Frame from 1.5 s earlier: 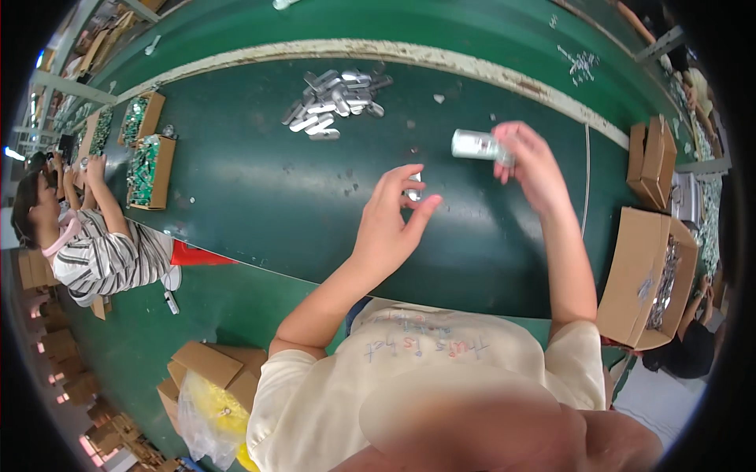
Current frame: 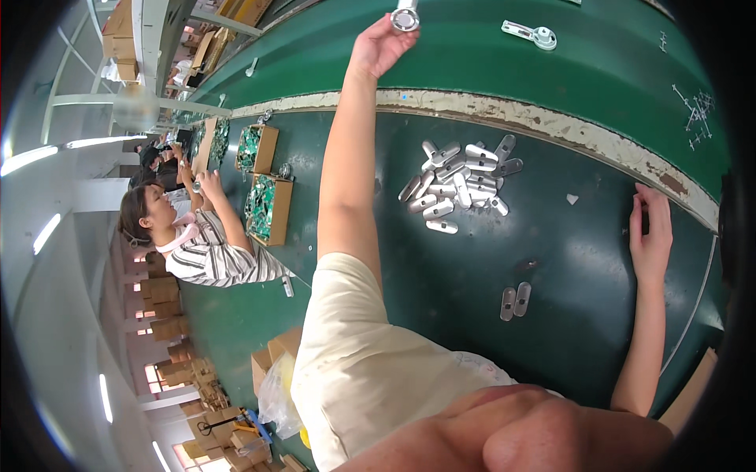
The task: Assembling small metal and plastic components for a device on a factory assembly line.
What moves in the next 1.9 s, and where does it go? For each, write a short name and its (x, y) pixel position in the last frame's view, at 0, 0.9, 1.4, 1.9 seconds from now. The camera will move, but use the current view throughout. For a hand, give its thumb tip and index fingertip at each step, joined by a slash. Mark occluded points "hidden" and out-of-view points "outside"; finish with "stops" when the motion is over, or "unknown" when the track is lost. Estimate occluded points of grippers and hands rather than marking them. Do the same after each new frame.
white plastic fan frame with ring head: hidden hidden outside (622, 210)
left hand: (385, 14)/(410, 16) (568, 136)/(571, 99) outside (607, 165)/(614, 119)
right hand: (641, 203)/(641, 187) (628, 199)/(631, 184) (624, 207)/(628, 190) (661, 229)/(652, 186)

